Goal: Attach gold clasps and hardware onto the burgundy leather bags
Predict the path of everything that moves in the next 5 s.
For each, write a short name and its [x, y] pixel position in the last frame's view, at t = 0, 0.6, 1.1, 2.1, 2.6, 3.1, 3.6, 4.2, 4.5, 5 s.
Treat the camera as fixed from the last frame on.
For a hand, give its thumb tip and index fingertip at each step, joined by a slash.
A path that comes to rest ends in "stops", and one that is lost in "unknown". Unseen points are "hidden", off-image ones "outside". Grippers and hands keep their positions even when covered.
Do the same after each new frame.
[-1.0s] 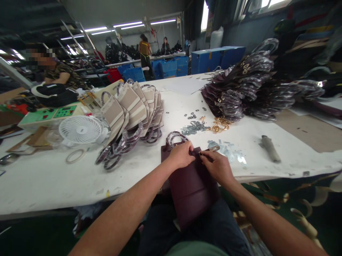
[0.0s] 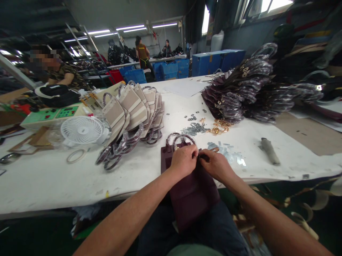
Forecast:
burgundy leather bag panel with handle: [193, 192] [188, 186] [199, 185] [193, 190] stops
burgundy leather bag panel with handle: [167, 161] [167, 161] [167, 161] [161, 177] [161, 182] [162, 179] [160, 183] stops
small gold clasp: hidden hidden [210, 131] [158, 152] [160, 154] [161, 152] [160, 157] [157, 158] [157, 157] hidden
left hand: [193, 155]/[195, 157] [188, 155]/[188, 152] [206, 167]/[202, 158] [162, 155]/[159, 154] [159, 158]/[158, 157] [157, 154]/[155, 153] [153, 159]/[155, 157] stops
right hand: [202, 159]/[198, 155] [201, 157]/[196, 155] [211, 134]/[211, 135] [159, 150]/[161, 151] [161, 152]/[164, 149] [162, 152]/[163, 150] [159, 159]/[159, 155] [158, 160]/[157, 158] stops

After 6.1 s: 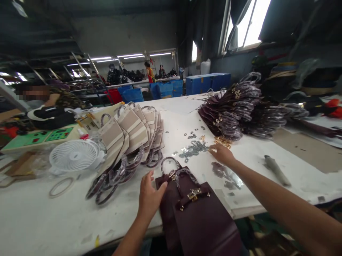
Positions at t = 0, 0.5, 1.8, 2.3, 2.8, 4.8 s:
burgundy leather bag panel with handle: [170, 206] [172, 206] [174, 207] [175, 206] [176, 212] [175, 215]
small gold clasp: [210, 149] [210, 150] [186, 174] hidden hidden hidden
left hand: [164, 181]/[155, 171] [186, 173]/[186, 166] [184, 171]/[184, 173] [191, 159]/[188, 156] [183, 180]/[178, 175] [185, 174]/[185, 171]
right hand: [211, 150]/[210, 148] [212, 152]/[211, 152] [189, 175]/[187, 176] [188, 174]/[185, 174] [191, 172]/[190, 173] [191, 177]/[187, 174]

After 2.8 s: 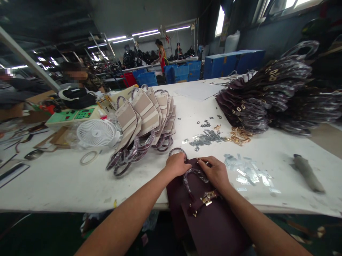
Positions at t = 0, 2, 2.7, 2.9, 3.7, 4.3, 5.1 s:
burgundy leather bag panel with handle: [214, 222] [214, 222] [214, 222] [214, 222] [214, 222] [214, 222] [214, 238]
left hand: [190, 166]/[186, 161] [193, 162]/[193, 158] [196, 162]/[193, 160] [195, 163]/[193, 159] [196, 164]/[195, 160] [195, 162]/[195, 155] [188, 240]/[186, 228]

